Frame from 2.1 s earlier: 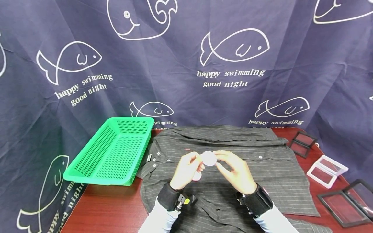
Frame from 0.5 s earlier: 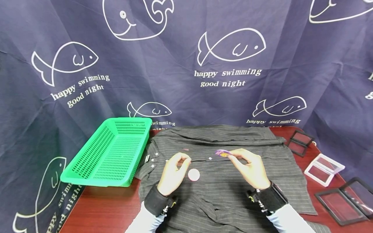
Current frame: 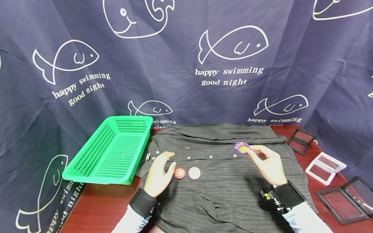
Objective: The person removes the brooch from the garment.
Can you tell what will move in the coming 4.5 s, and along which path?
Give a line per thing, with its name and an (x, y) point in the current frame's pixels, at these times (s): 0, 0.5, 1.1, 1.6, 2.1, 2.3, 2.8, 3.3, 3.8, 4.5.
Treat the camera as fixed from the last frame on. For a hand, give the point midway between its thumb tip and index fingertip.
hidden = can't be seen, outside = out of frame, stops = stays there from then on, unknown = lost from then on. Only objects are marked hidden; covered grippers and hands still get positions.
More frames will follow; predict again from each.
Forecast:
purple round brooch: (242, 148) (264, 144) (290, 141) (300, 144) (299, 142) (300, 144) stops
left hand: (178, 160) (177, 169) (176, 184) unknown
right hand: (252, 152) (274, 149) (300, 144) (311, 148) (308, 148) (309, 150) (305, 151) (302, 149) (306, 151) (307, 151)

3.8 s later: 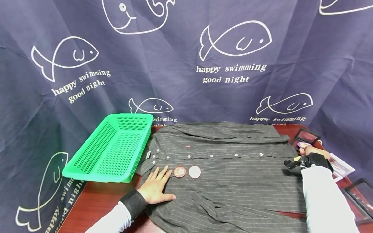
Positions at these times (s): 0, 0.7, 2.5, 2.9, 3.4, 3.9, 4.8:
small black hinged display case: (304, 140) (304, 140) (300, 140) (300, 141) (299, 139) (299, 140) (297, 142)
right hand: (309, 150) (310, 150) (312, 135) (313, 125) (311, 133) (311, 137) (311, 146)

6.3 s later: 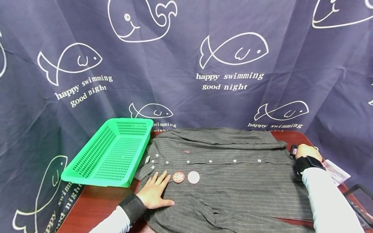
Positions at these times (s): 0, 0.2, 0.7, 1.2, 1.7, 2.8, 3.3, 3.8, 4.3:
small black hinged display case: (294, 151) (295, 151) (298, 152) (302, 154) stops
right hand: (308, 155) (308, 155) (290, 141) (257, 134) (230, 144) (189, 169) (184, 174) (185, 179) (186, 176)

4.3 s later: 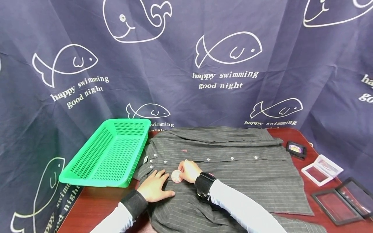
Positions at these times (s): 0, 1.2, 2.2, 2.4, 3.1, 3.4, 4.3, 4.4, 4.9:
orange-red round brooch: (177, 176) (176, 177) (175, 176) (175, 178) (177, 183) (177, 185) hidden hidden hidden
left hand: (174, 184) (177, 176) (177, 178) (177, 181) (181, 184) stops
right hand: (184, 174) (184, 174) (183, 177) (183, 180) (184, 186) stops

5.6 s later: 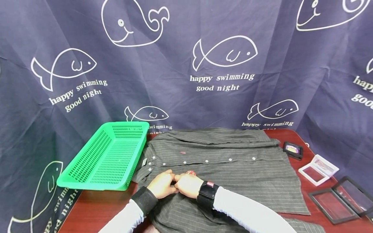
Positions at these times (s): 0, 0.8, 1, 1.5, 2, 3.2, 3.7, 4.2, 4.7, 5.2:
left hand: (179, 189) (179, 189) (179, 189) (179, 189) (179, 189) (180, 188) (178, 184) (176, 185) (174, 181) (175, 179)
right hand: (182, 190) (182, 190) (182, 191) (182, 191) (181, 190) (183, 189) (183, 188) (182, 185) (182, 181) (184, 180)

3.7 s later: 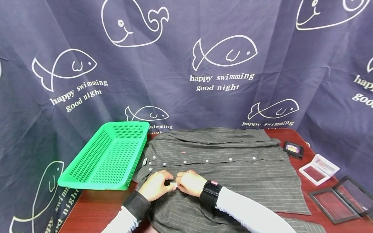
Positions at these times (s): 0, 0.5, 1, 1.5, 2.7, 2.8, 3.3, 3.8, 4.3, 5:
orange-red round brooch: (174, 185) (174, 182) (175, 180) (176, 180) (177, 182) (176, 182) (177, 182) (181, 177) (191, 166) (206, 155)
right hand: (183, 188) (182, 184) (182, 181) (184, 180) (186, 182) (186, 182) (186, 181) (190, 177) (199, 167) (214, 155)

